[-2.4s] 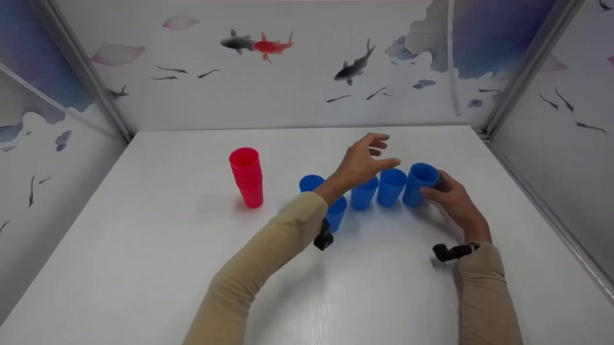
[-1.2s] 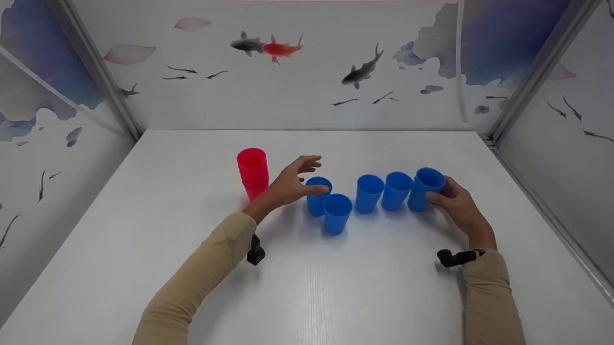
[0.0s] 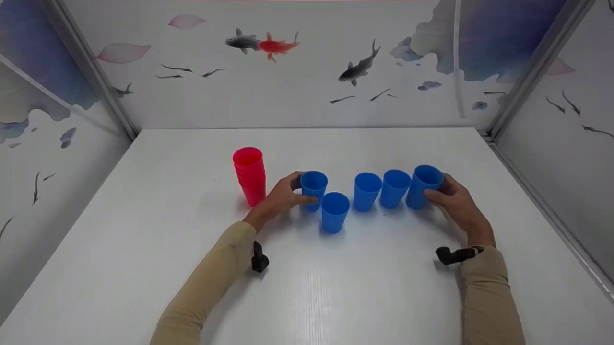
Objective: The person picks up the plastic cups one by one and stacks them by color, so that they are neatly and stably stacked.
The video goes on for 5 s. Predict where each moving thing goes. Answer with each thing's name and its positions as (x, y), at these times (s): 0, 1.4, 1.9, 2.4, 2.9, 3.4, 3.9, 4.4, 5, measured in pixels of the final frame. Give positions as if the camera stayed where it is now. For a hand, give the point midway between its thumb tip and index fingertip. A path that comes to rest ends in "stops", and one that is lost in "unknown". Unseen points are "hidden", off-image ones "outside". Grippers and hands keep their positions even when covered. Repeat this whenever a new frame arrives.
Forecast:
blue plastic cup: (313, 191) (383, 135) (412, 141) (431, 149) (433, 162) (431, 176) stops
left hand: (320, 187) (385, 130) (414, 136) (432, 145) (435, 152) (416, 147) (388, 149) (354, 170) (340, 193)

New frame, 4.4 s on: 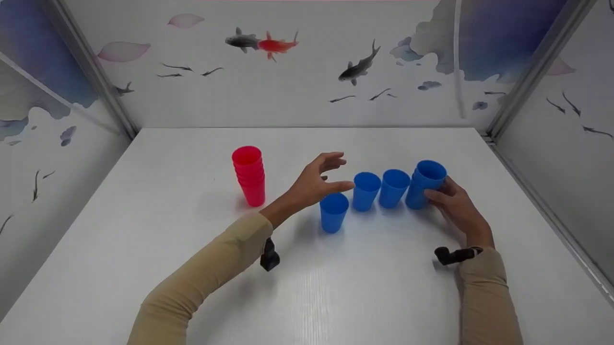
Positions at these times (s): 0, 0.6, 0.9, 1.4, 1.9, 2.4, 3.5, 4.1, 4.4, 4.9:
blue plastic cup: (333, 213) (333, 213) (333, 213) (333, 212) (347, 193) (372, 176) (433, 149) (438, 151) (433, 170) (433, 170)
left hand: (353, 170) (339, 192) (336, 201) (339, 206) (351, 188) (376, 170) (434, 141) (441, 144) (440, 149) (402, 151)

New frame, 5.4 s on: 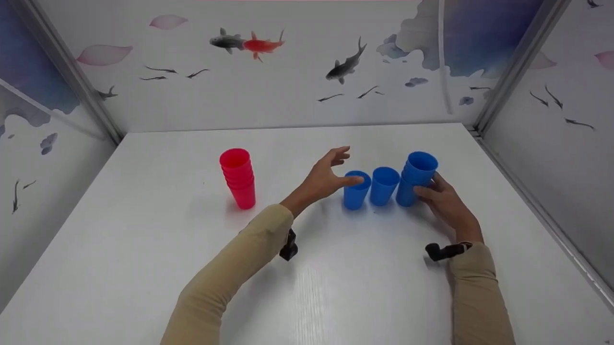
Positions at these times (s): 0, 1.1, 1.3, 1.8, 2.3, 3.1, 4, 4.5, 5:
blue plastic cup: (356, 190) (355, 184) (354, 179) (373, 149) (407, 133) (423, 160) stops
blue plastic cup: (384, 186) (384, 186) (384, 186) (384, 186) (384, 186) (384, 186) (384, 186) (381, 185) (392, 148)
left hand: (361, 165) (358, 180) (357, 174) (376, 144) (410, 127) (426, 141) (389, 175) (383, 175) (390, 135)

